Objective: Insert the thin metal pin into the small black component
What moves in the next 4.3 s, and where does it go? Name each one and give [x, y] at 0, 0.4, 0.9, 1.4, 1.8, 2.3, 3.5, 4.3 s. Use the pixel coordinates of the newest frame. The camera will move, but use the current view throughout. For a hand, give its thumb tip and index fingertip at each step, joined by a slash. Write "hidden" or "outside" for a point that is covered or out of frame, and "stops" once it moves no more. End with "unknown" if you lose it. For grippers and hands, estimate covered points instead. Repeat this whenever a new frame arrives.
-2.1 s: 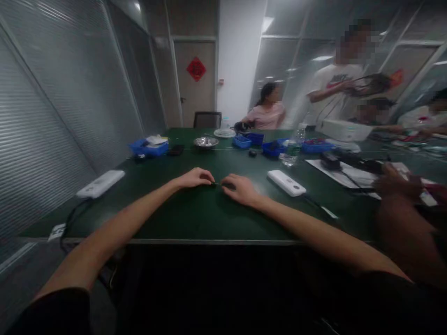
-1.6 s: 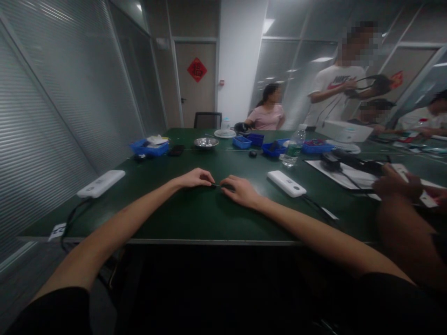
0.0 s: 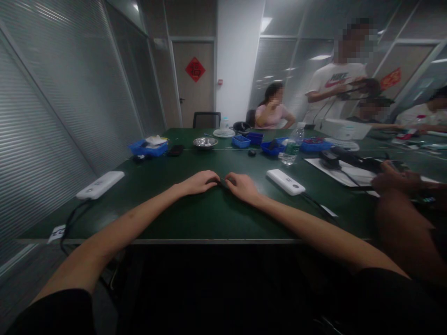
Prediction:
small black round component: [219, 182] [211, 178] [154, 163] [154, 164] [154, 164] [154, 165] [153, 165] [212, 183]
left hand: [217, 185]/[221, 183] [209, 180]/[213, 178] [155, 167]/[155, 164] [151, 168]/[148, 168] [152, 160]/[152, 159] [156, 162]/[157, 161] [155, 165]/[153, 166] [211, 182]/[214, 181]

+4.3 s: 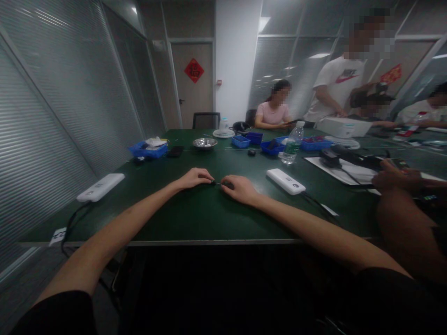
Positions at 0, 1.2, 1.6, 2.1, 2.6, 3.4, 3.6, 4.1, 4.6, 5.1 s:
small black round component: [212, 183] [217, 186] [211, 173] [184, 167] [160, 167] stops
left hand: [212, 183]/[215, 182] [215, 187]/[217, 184] [209, 174]/[209, 173] [184, 169]/[184, 167] [160, 167]/[163, 164] [159, 168]/[159, 164] stops
right hand: [223, 188]/[222, 185] [229, 181]/[228, 179] stops

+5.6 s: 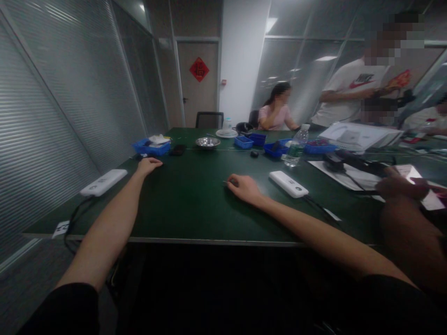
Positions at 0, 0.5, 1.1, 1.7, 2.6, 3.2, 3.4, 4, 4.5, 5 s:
small black round component: [161, 166] [161, 166] [218, 183] [218, 184] [221, 185] [219, 185] [210, 187] [204, 187] [204, 187] [165, 169]
thin metal pin tool: [226, 181] [226, 181] [223, 182] [223, 183] [225, 181] [228, 173] [222, 175] [213, 180] stops
left hand: [163, 165]/[160, 164] [165, 165]/[161, 164] [216, 184]/[218, 181] [216, 184]/[219, 182] [218, 187]/[222, 182] [216, 186]/[223, 185] [207, 188]/[215, 185] [204, 188]/[209, 182] [199, 186]/[207, 182] [198, 177]/[202, 174]
right hand: [229, 184]/[228, 183] [228, 184]/[228, 183] [226, 187]/[225, 184] [226, 188]/[224, 184] [228, 181]/[227, 180] [232, 172]/[230, 176] [226, 174]/[224, 178] [219, 179]/[216, 183] stops

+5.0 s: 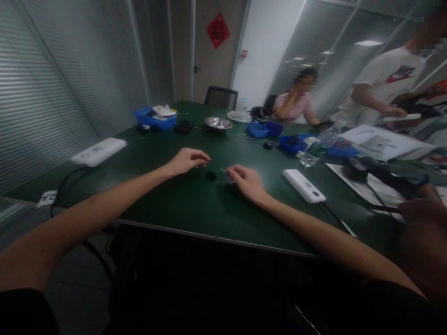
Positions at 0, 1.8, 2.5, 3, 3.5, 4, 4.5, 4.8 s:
small black round component: [211, 176] [211, 176] [211, 176] [169, 147] [169, 147] [169, 147] [197, 161] [214, 178]
right hand: [231, 170]/[226, 174] [232, 170]/[228, 174] [232, 170]/[227, 174] [231, 170]/[227, 174] [231, 171]/[227, 174] [231, 171]/[226, 175] [230, 173]/[226, 173] [229, 181]/[226, 179]

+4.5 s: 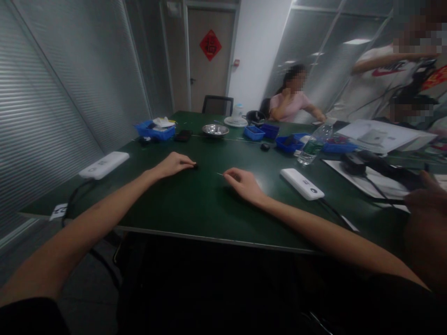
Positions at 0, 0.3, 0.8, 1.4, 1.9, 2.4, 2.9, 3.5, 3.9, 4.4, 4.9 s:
small black round component: [195, 167] [212, 181] [213, 183] [216, 184] [214, 181] [205, 171] [161, 152] [161, 152] [163, 153] [162, 154] hidden
left hand: [192, 168]/[197, 166] [210, 184]/[216, 180] [210, 184]/[215, 182] [213, 188]/[219, 181] [212, 183]/[214, 179] [203, 172]/[207, 167] [159, 154]/[165, 152] [159, 152]/[163, 149] [166, 154]/[169, 153] stops
right hand: [227, 176]/[224, 177] [226, 184]/[224, 182] [225, 187]/[221, 184] [223, 184]/[220, 183] [229, 175]/[227, 177] [229, 176]/[227, 178] stops

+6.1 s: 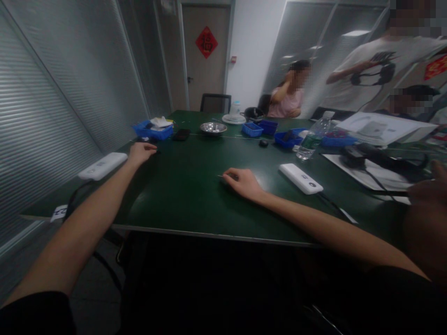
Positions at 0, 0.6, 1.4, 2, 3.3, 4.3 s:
small black round component: [155, 152] [169, 154] [211, 179] [213, 174] [212, 170] [221, 161]
thin metal pin tool: [221, 176] [220, 176] [218, 178] [218, 173] [221, 172] [229, 154]
left hand: [156, 152]/[156, 149] [168, 157]/[167, 154] [208, 179]/[212, 177] [209, 175]/[217, 172] [208, 171]/[216, 167] [219, 163]/[224, 158]
right hand: [226, 176]/[223, 177] [225, 176]/[223, 177] [224, 182]/[221, 179] [223, 176]/[219, 175] [228, 175]/[224, 172] [233, 156]/[230, 156]

